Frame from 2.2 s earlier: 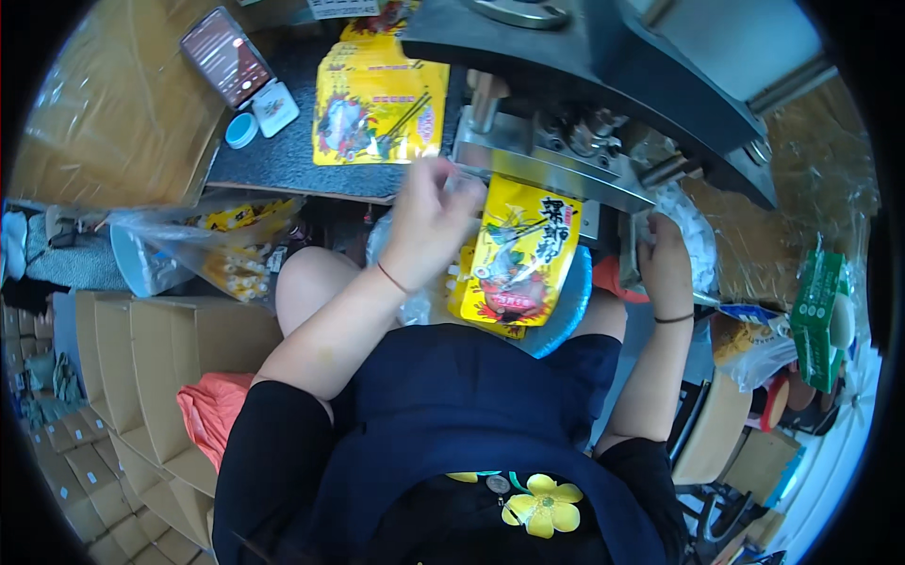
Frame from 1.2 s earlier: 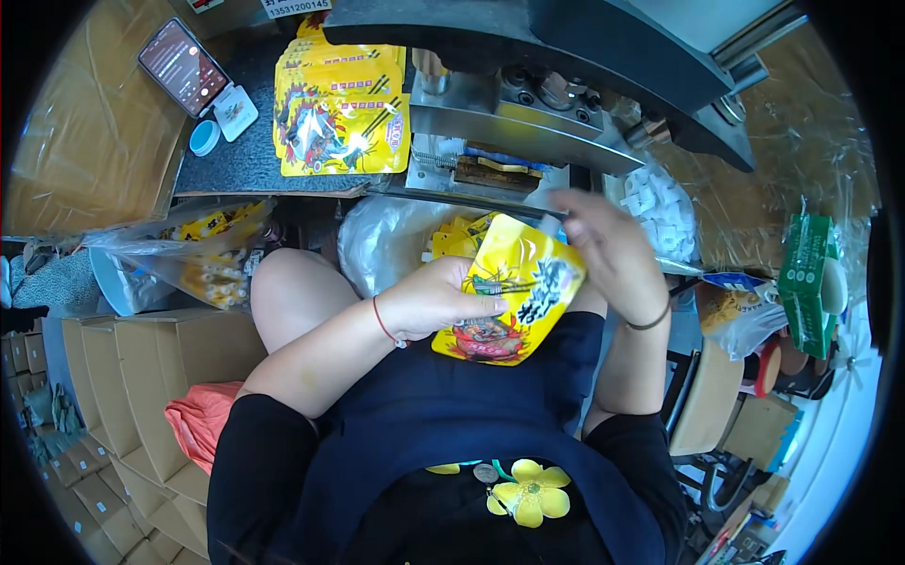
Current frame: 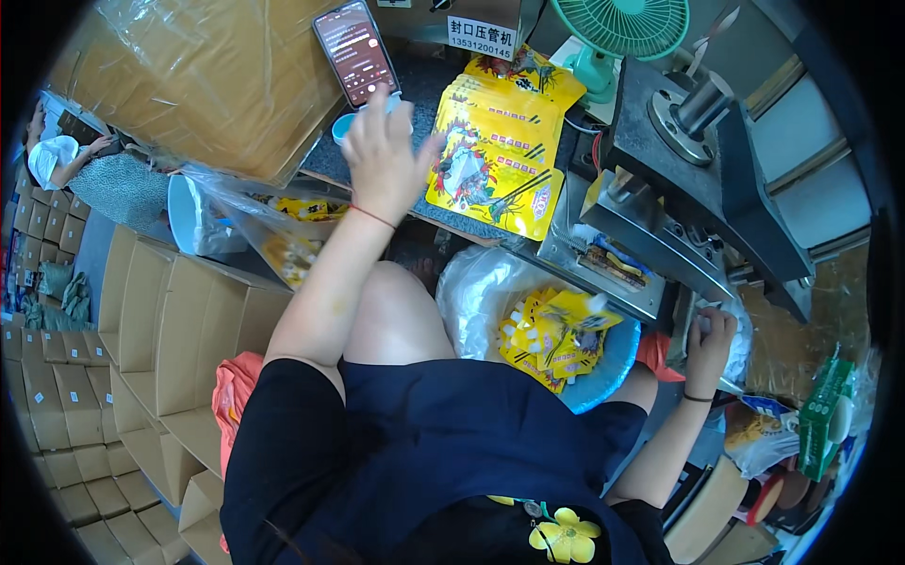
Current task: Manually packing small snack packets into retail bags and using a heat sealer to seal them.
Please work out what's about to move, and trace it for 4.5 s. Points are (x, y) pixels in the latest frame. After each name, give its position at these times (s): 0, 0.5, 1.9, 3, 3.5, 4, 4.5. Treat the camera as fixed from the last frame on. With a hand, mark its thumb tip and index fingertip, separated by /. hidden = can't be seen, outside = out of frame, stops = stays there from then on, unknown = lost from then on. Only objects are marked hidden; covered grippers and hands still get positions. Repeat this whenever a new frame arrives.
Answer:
yellow printed pouch: (495, 189) (507, 234) (599, 340) hidden hidden hidden hidden
yellow printed pouch: hidden (487, 164) (487, 164) (589, 345) (590, 318) (588, 321) hidden
yellow printed pouch: hidden hidden hidden (512, 172) (512, 172) (506, 239) (598, 359)
white plastic spout: hidden (713, 335) (631, 273) hidden hidden hidden hidden
left hand: (444, 146)/(418, 109) (485, 248)/(495, 232) (585, 358)/(605, 340) (580, 350)/(577, 348) (590, 320)/(605, 308) (490, 256)/(493, 220) (584, 364)/(585, 363)
right hand: (698, 322)/(706, 314) (707, 323)/(718, 320) (700, 331)/(706, 312) (652, 322)/(648, 311) (696, 329)/(703, 310) (719, 336)/(724, 324) (645, 322)/(643, 313)

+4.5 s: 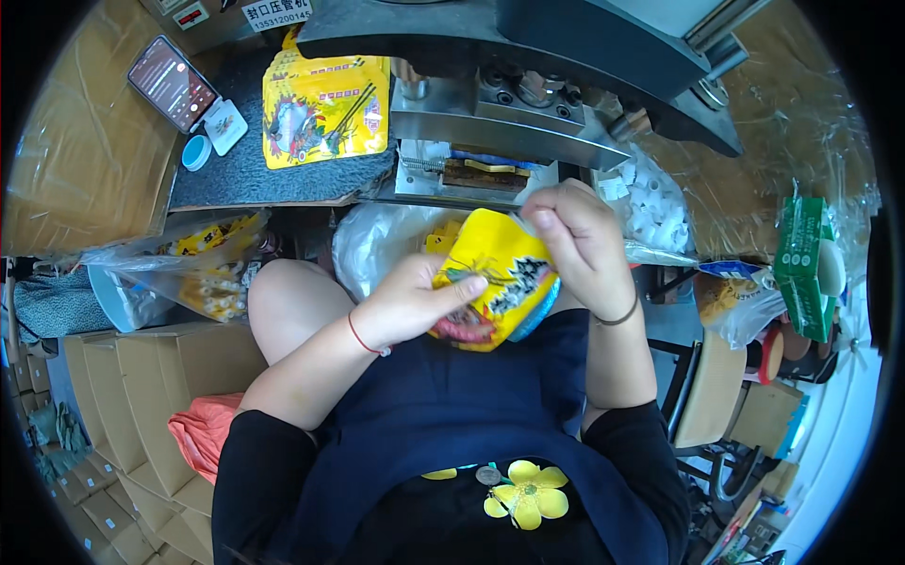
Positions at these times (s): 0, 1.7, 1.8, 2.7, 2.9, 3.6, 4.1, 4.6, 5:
yellow printed pouch: (327, 123) (494, 265) (491, 253) (512, 200) hidden hidden hidden hidden hidden
yellow printed pouch: hidden (328, 119) (328, 119) (457, 243) (489, 278) (484, 238) (484, 238) hidden hidden
yellow printed pouch: hidden hidden hidden (328, 121) (328, 121) (325, 119) (442, 234) (504, 286) (484, 238)
white plastic spout: hidden hidden hidden hidden hidden (621, 202) (510, 250) (533, 217) hidden
left hand: (486, 289)/(493, 286) (490, 284)/(506, 262) (488, 270)/(504, 249) (432, 257)/(431, 257) (481, 279)/(484, 280) (369, 147)/(349, 113) (420, 256)/(417, 249) (500, 291)/(513, 279) (414, 169)/(397, 145)
right hand: (532, 220)/(529, 211) (626, 206)/(626, 186) (627, 210)/(626, 191) (529, 229)/(529, 212) (533, 219)/(526, 208) (622, 207)/(627, 195) (533, 240)/(528, 232) (592, 214)/(585, 195) (620, 214)/(619, 196)

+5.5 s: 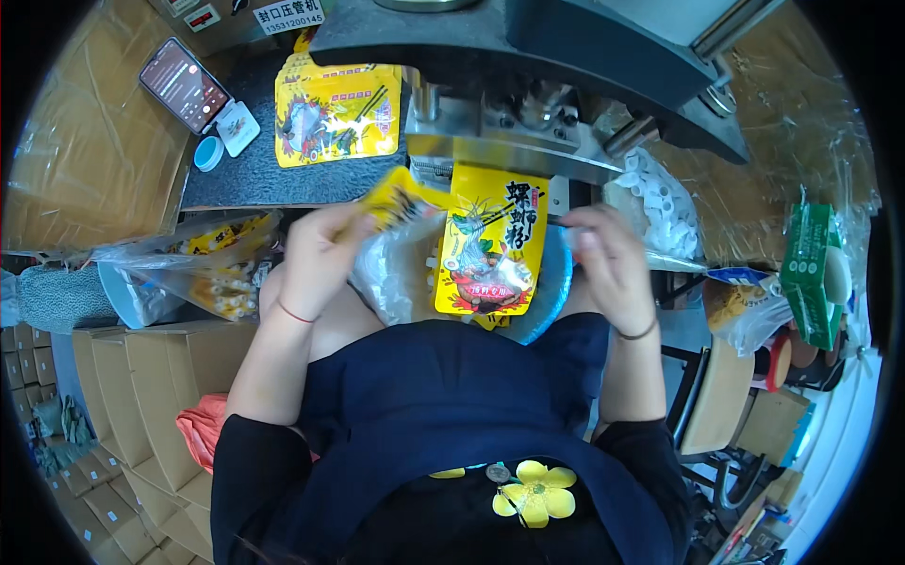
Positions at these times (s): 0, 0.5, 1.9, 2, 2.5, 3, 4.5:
yellow printed pouch: (403, 202) (516, 305) (499, 282) (499, 286) (502, 288) (485, 322) hidden
white plastic spout: (570, 237) (549, 238) (518, 208) (518, 210) (537, 241) (524, 308) hidden
left hand: (370, 220)/(373, 212) (513, 318)/(526, 308) (483, 312)/(499, 291) (482, 318)/(500, 296) (475, 324)/(486, 302) (454, 359)/(452, 329) (215, 272)/(216, 263)
right hand: (579, 235)/(575, 223) (562, 233)/(561, 226) (635, 200)/(637, 180) (638, 199)/(640, 180) (699, 219)/(696, 201) (516, 349)/(511, 332) (689, 237)/(691, 226)

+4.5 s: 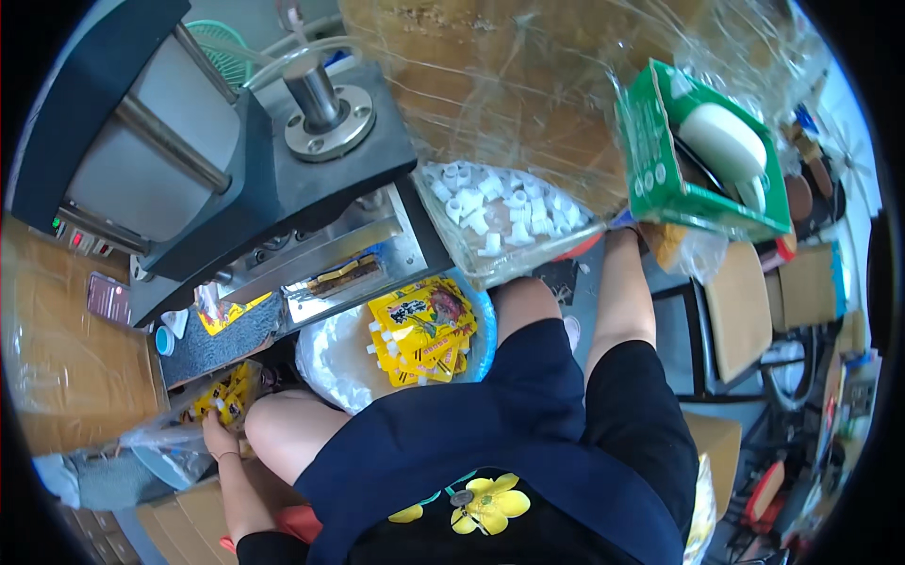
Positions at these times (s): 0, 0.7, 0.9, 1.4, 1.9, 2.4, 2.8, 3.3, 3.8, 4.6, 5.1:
yellow printed pouch: (233, 307) (233, 307) (233, 307) (233, 307) (325, 362) (406, 391) (415, 388) (362, 333) (370, 331) hidden hidden
yellow printed pouch: hidden hidden hidden hidden (219, 323) (219, 323) (219, 323) (219, 323) (264, 342) (373, 352) (362, 337)
white plastic spout: hidden hidden hidden (533, 310) (377, 353) (391, 331) (407, 331) hidden hidden hidden hidden
white plastic spout: hidden hidden hidden hidden hidden hidden hidden (455, 296) (454, 288) (346, 277) hidden
left hand: (216, 441)/(212, 433) (391, 427)/(395, 403) (319, 393)/(313, 373) (235, 286)/(209, 270) (325, 375)/(325, 366) (399, 388)/(419, 372) (410, 392)/(426, 368) (360, 335)/(366, 310) (269, 365)/(261, 347) (374, 357)/(382, 330) (259, 339)/(225, 312)
right hand: (590, 177)/(588, 165) (598, 182)/(586, 173) (577, 211)/(568, 211) (528, 302)/(526, 306) (386, 350)/(382, 339) (384, 330)/(392, 320) (394, 331)/(395, 323) (445, 312)/(433, 292) (454, 288)/(444, 276) (440, 275)/(447, 273) (436, 351)/(430, 343)

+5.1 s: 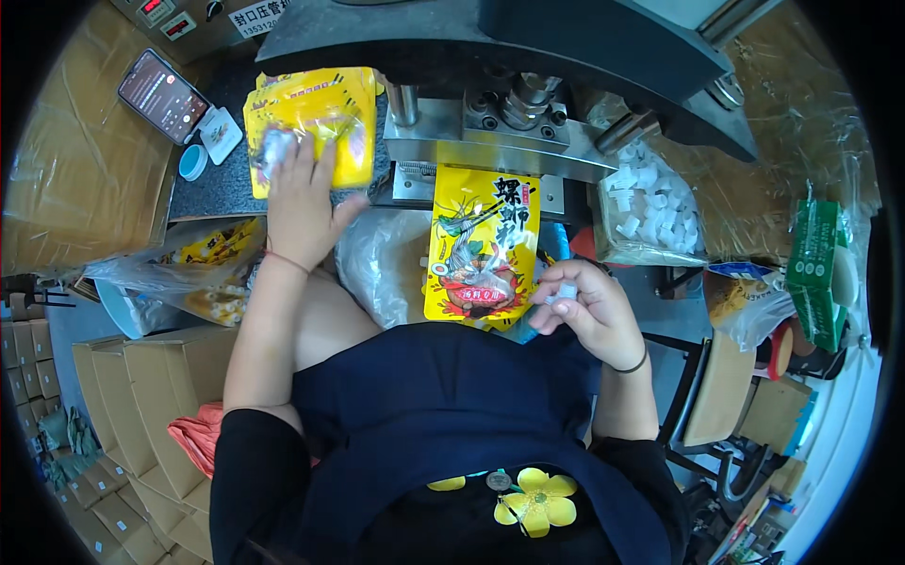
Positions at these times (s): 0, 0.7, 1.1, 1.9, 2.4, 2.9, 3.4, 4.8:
yellow printed pouch: (311, 151) (502, 308) (519, 316) (485, 243) (485, 243) hidden hidden hidden
yellow printed pouch: hidden (312, 149) (312, 149) (312, 149) (428, 245) (511, 303) (485, 244) hidden
white plastic spout: (563, 294) (532, 244) (537, 250) hidden hidden hidden hidden hidden
left hand: (350, 190)/(331, 140) (497, 313)/(507, 306) (515, 322)/(516, 317) (391, 168)/(360, 128) (414, 260)/(410, 251) (499, 314)/(511, 300) (395, 174)/(365, 145) (397, 171)/(368, 140)
right hand: (554, 298)/(547, 287) (536, 249)/(534, 231) (550, 246)/(547, 236) (636, 243)/(635, 225) (572, 233)/(566, 224) (593, 217)/(591, 202) (622, 214)/(619, 185) (625, 210)/(632, 185)

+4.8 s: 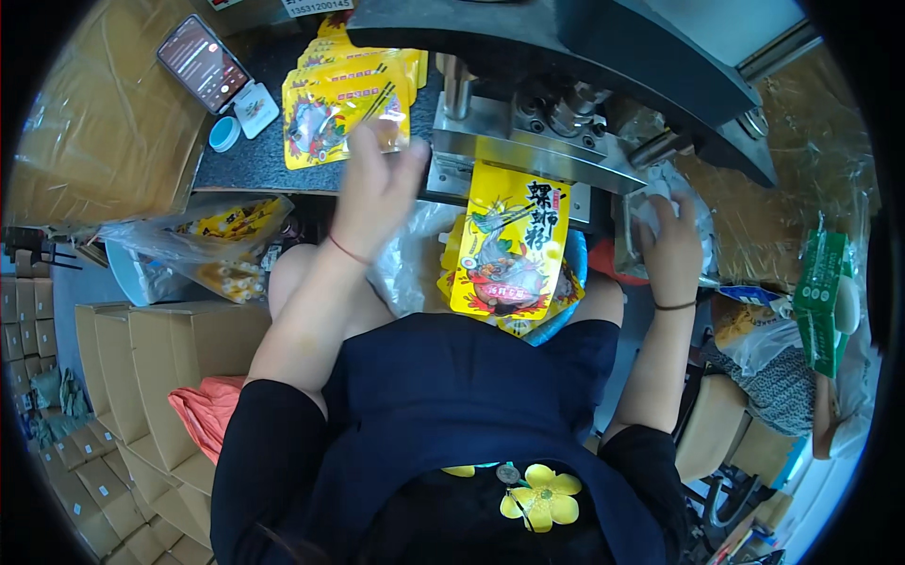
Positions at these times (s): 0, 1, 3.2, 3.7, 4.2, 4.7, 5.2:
yellow printed pouch: (346, 124) (510, 278) (426, 188) hidden hidden hidden hidden
yellow printed pouch: hidden (350, 126) (331, 138) (521, 309) (552, 343) (517, 245) (536, 245)
left hand: (430, 163)/(404, 131) (491, 285)/(487, 284) (329, 171)/(333, 144) (477, 275)/(486, 262) (503, 329)/(516, 292) (504, 231)/(517, 215) (367, 150)/(356, 106)
right hand: (644, 224)/(653, 201) (632, 243)/(646, 234) (641, 177)/(644, 171) (570, 297)/(574, 280) (626, 238)/(621, 211) (634, 223)/(636, 209) (514, 302)/(511, 284)

